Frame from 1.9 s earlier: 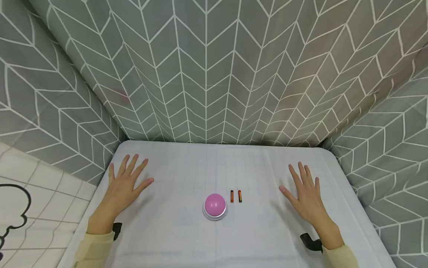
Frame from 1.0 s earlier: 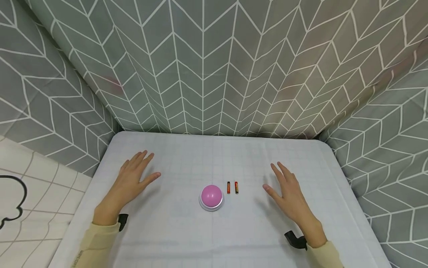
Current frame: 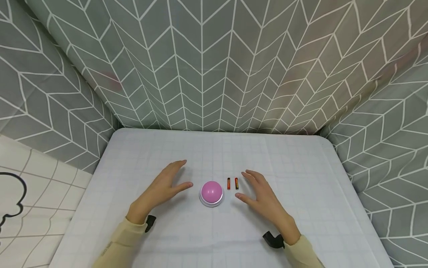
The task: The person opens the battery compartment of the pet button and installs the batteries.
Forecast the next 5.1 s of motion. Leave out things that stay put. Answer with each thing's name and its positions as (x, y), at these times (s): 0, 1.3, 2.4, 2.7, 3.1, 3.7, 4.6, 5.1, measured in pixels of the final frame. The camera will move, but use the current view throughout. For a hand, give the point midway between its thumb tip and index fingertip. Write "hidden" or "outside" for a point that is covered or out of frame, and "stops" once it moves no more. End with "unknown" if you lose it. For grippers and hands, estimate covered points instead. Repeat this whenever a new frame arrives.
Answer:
left hand: (187, 174) (210, 191) (208, 194) (208, 194) (206, 196) (208, 193) stops
right hand: (238, 186) (215, 196) (213, 195) (213, 194) (213, 198) (215, 195) (217, 190) (214, 191)

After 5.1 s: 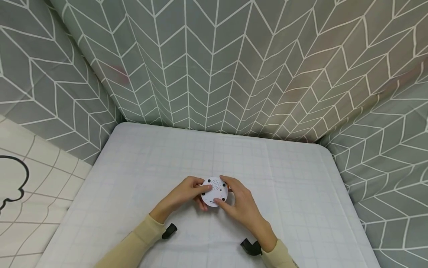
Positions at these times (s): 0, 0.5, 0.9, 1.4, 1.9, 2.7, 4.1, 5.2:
white battery compartment cover: (214, 197) (215, 199) (215, 200) (214, 201) (214, 200) (214, 198) (213, 195) (227, 193)
right hand: (216, 191) (215, 196) (215, 198) (214, 198) (214, 199) (214, 199) (217, 195) (226, 197)

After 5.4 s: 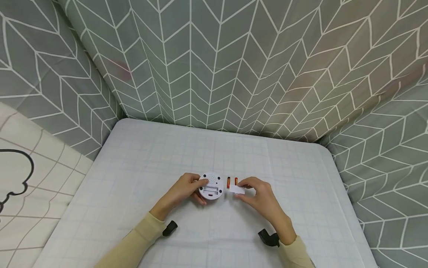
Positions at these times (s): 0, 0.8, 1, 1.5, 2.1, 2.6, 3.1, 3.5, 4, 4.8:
red and black battery: (228, 182) (228, 182) (228, 182) (228, 182) (227, 183) (227, 183) (229, 181) (231, 185) (224, 194) (220, 195)
white battery compartment cover: (237, 190) (245, 193) (241, 194) stops
right hand: (237, 194) (245, 199) (243, 196) (234, 185) (226, 185) (225, 185) (227, 184) (228, 190) (220, 197) (218, 196)

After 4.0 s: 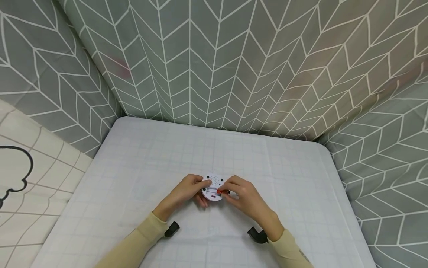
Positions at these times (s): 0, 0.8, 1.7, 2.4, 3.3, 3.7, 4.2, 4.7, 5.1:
red and black battery: (223, 191) (219, 192) (215, 190) stops
right hand: (219, 195) (217, 194) (222, 190) (221, 191) (219, 193) (224, 187) (234, 182) (233, 184) (231, 184)

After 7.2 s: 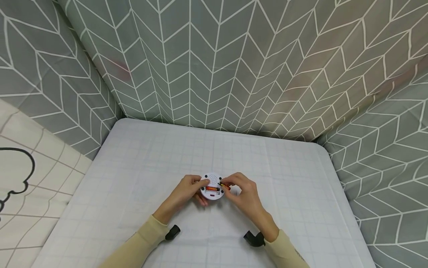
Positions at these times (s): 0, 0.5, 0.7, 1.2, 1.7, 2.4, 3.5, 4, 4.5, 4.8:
red and black battery: (225, 187) (214, 190) stops
right hand: (221, 187) (211, 193) (209, 193) (211, 193) (211, 195) (212, 194) (211, 185) (210, 184) (230, 185) (240, 197)

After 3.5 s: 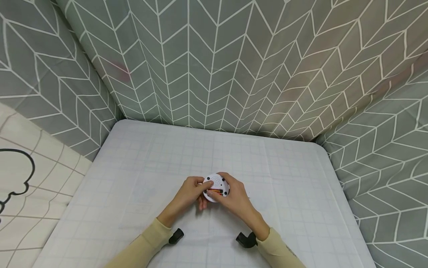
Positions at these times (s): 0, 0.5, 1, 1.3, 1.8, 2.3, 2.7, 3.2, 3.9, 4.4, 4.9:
white battery compartment cover: hidden hidden hidden (243, 193) (243, 194) (237, 191) (230, 191) (220, 192) (218, 194) stops
right hand: (210, 185) (210, 185) (230, 185) (239, 197) (242, 198) (235, 194) (227, 194) (218, 196) (215, 198) (217, 198) (217, 193)

